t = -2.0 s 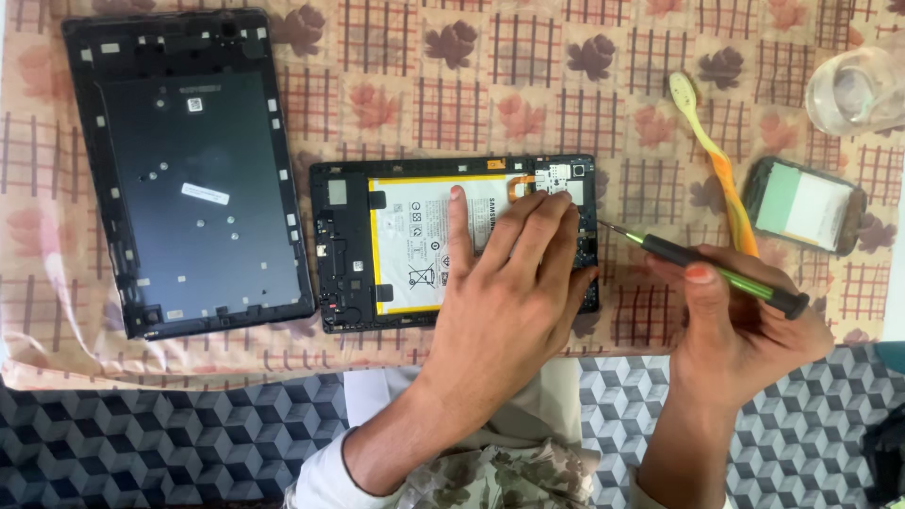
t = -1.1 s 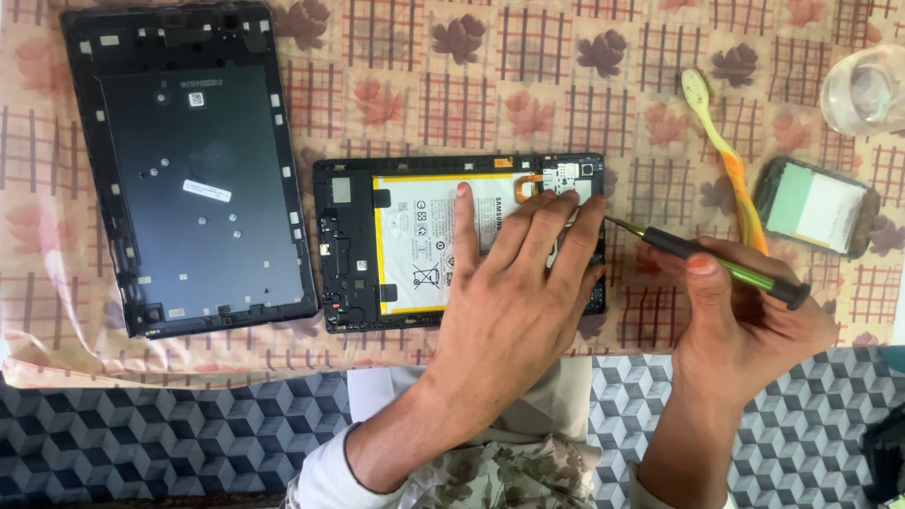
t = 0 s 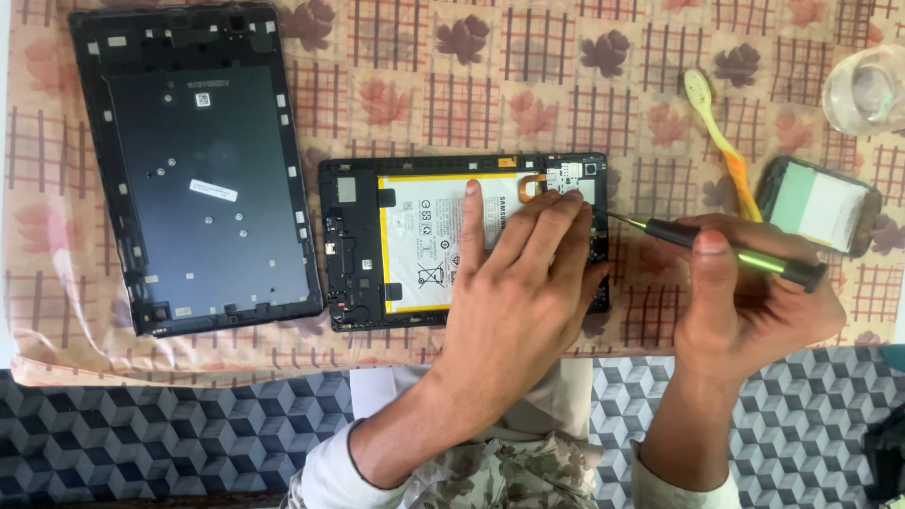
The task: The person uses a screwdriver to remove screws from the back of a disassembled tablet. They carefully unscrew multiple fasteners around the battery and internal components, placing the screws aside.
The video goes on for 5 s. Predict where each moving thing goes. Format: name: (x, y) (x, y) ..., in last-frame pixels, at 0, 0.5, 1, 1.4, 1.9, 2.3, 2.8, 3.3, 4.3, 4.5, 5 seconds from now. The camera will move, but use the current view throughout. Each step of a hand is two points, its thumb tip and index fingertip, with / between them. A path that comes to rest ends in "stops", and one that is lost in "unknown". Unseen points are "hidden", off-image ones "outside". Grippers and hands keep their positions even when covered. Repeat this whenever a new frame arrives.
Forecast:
green and black screwdriver: (727, 250) (705, 186) (683, 185) (661, 182) (641, 205) (662, 189) (670, 178) (673, 199) (668, 181) (660, 181) (669, 175)
left hand: (597, 276)/(576, 214) (599, 270)/(578, 216) (594, 272)/(579, 220) (588, 274)/(579, 222) (593, 291)/(555, 168) (578, 284)/(512, 173) (574, 280)/(510, 170) (568, 277)/(522, 165) (538, 279)/(513, 165) (556, 270)/(510, 168) (539, 275)/(512, 170)
right hand: (717, 246)/(709, 240) (685, 185)/(757, 132) (654, 203)/(736, 167) (621, 206)/(705, 146) (646, 235)/(693, 166) (649, 219)/(699, 145) (647, 218)/(695, 147) (655, 226)/(695, 161) (637, 212)/(679, 150) (643, 223)/(701, 165) (653, 222)/(728, 152)

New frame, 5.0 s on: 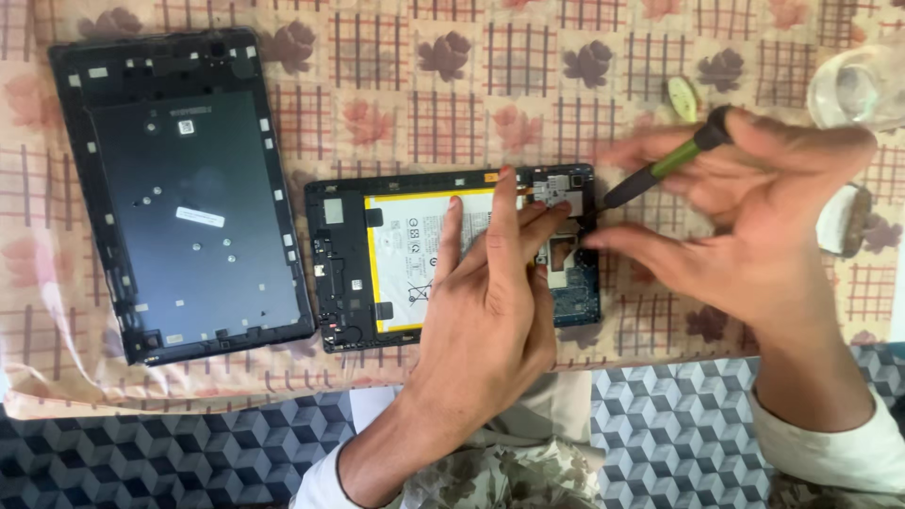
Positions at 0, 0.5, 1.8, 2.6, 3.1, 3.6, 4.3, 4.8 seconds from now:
green and black screwdriver: (663, 167) (676, 175) (652, 184) (709, 179) (829, 244) (704, 171) (695, 190) (682, 311)
left hand: (529, 274)/(498, 167) (529, 268)/(501, 162) (531, 269)/(505, 154) (533, 282)/(504, 155) (556, 272)/(547, 186) (392, 310)/(418, 266) (146, 270)/(140, 271) (563, 243)/(590, 251)
right hand: (646, 216)/(726, 144) (660, 207)/(697, 126) (682, 223)/(646, 214) (715, 217)/(797, 207) (796, 240)/outside (738, 205)/(710, 190) (724, 225)/(694, 213) (693, 315)/(722, 303)

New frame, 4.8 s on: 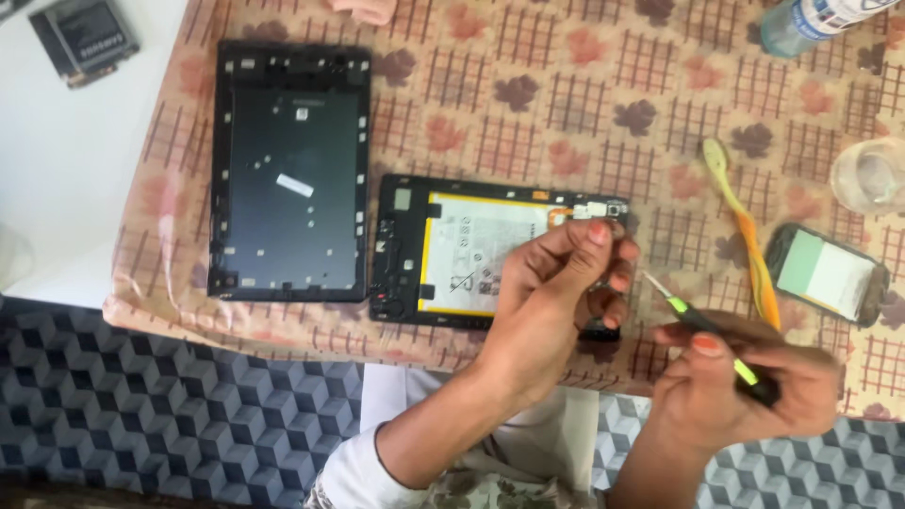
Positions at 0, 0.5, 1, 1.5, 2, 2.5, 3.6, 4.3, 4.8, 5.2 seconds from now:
green and black screwdriver: (715, 341) (707, 338) (693, 337) (672, 329) (673, 334) (664, 327) (679, 348) (697, 310) (761, 306) (763, 293)
left hand: (593, 241)/(617, 254) (609, 242)/(632, 250) (613, 243)/(631, 250) (619, 252)/(631, 252) (615, 252)/(629, 251) (617, 254)/(630, 251) (633, 276)/(658, 271) (625, 269)/(641, 239) (568, 263)/(590, 236) (563, 251)/(572, 206)
right hand: (723, 341)/(760, 342) (689, 323)/(717, 336) (675, 317)/(703, 333) (655, 314)/(683, 312) (661, 317)/(684, 310) (661, 322)/(681, 314) (701, 334)/(680, 319) (701, 328)/(712, 301) (751, 315)/(786, 295) (748, 294)/(765, 286)

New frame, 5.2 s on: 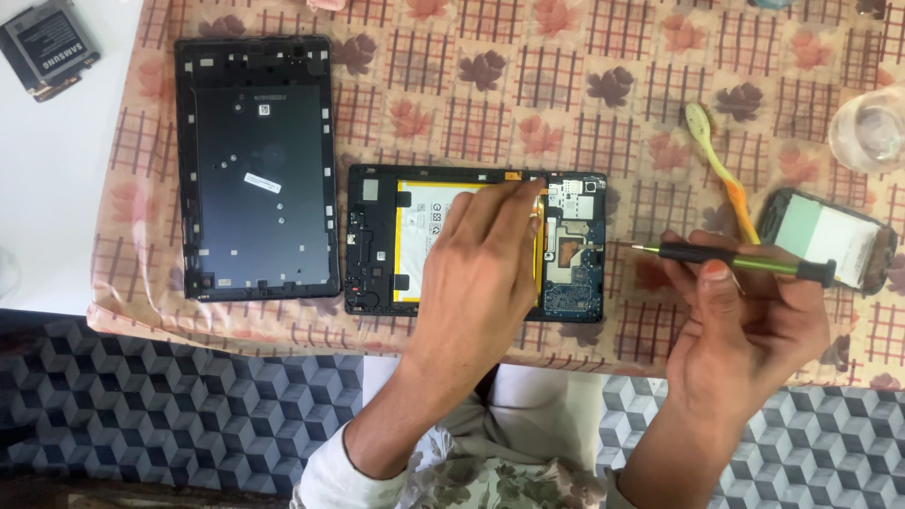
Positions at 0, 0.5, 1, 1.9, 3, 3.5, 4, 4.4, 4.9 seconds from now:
green and black screwdriver: (733, 260) (715, 262) (751, 324) (736, 340) (762, 323) (746, 298) (730, 285) (735, 290) (749, 301)
left hand: (527, 229)/(533, 181) (556, 233)/(552, 204) (595, 242)/(606, 245) (619, 245)/(635, 245) (566, 250)/(580, 215) (401, 209)/(407, 164) (426, 162)/(422, 160) (395, 152)/(402, 148) (410, 157)/(407, 146)
right hand: (717, 262)/(734, 253) (697, 262)/(729, 253) (742, 314)/(789, 307) (729, 336)/(788, 350) (761, 309)/(786, 318) (748, 294)/(765, 296) (729, 288)/(763, 278) (731, 283)/(807, 276) (739, 292)/(783, 291)

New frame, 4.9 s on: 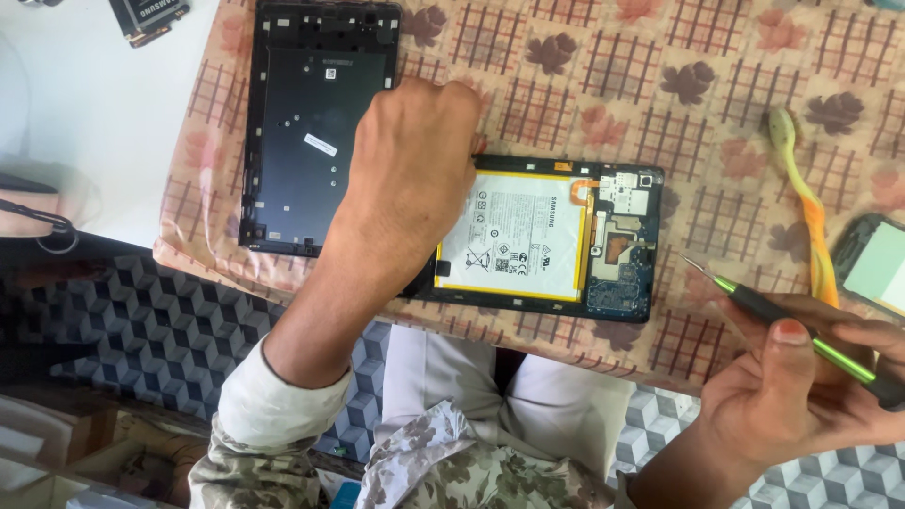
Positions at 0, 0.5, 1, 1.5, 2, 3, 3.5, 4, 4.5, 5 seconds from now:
green and black screwdriver: (799, 332) (799, 336) (811, 350) (811, 346) (792, 320) (774, 344) (785, 360) (793, 369) (785, 366) (784, 375)
left hand: (461, 137)/(459, 126) (457, 153)/(466, 141) (616, 311)/(638, 295) (594, 291)/(636, 285) (590, 287)/(624, 261) (581, 296)/(607, 278) (580, 291)/(608, 275) (583, 291)/(608, 276) (584, 292)/(608, 277) (605, 323)/(615, 283)
right hand: (789, 321)/(840, 328) (798, 328)/(879, 341) (808, 342)/(891, 361) (805, 341)/outside (791, 329)/outside (751, 332)/(902, 369) (766, 348)/outside (772, 355)/outside (774, 354)/outside (737, 403)/(739, 342)

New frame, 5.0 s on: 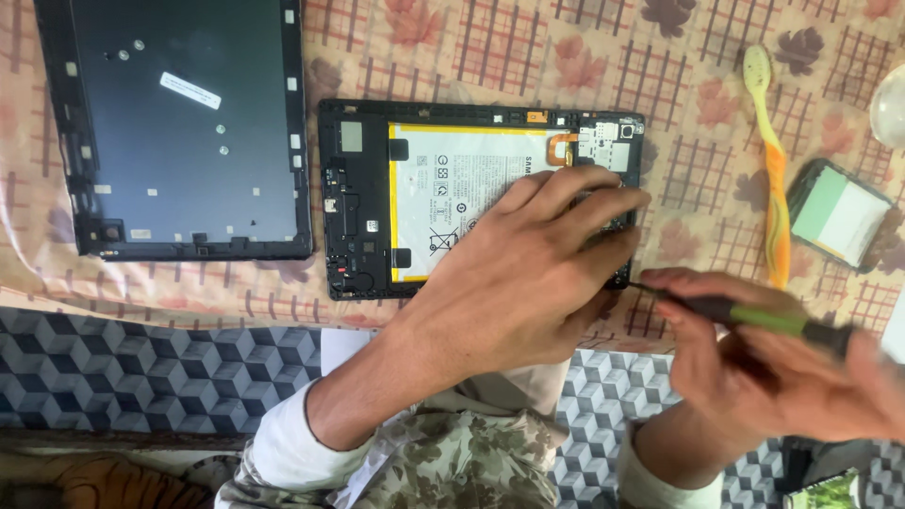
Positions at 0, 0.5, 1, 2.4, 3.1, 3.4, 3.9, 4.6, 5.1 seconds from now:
green and black screwdriver: (738, 312) (743, 310) (727, 325) (637, 257) (705, 298) (712, 300) (732, 338) (728, 316) (724, 334)
left hand: (601, 292)/(612, 245) (578, 292)/(606, 245) (573, 291)/(597, 247) (468, 293)/(476, 233) (577, 305)/(622, 239) (589, 289)/(619, 215) (590, 295)/(627, 215) (591, 298)/(626, 218) (574, 291)/(637, 212)
right hand: (699, 342)/(692, 281) (693, 314)/(713, 266) (669, 318)/(772, 260) (727, 303)/(720, 255) (700, 328)/(729, 270) (683, 325)/(696, 276) (754, 338)/(724, 248) (807, 334)/(683, 323) (799, 355)/(691, 318)

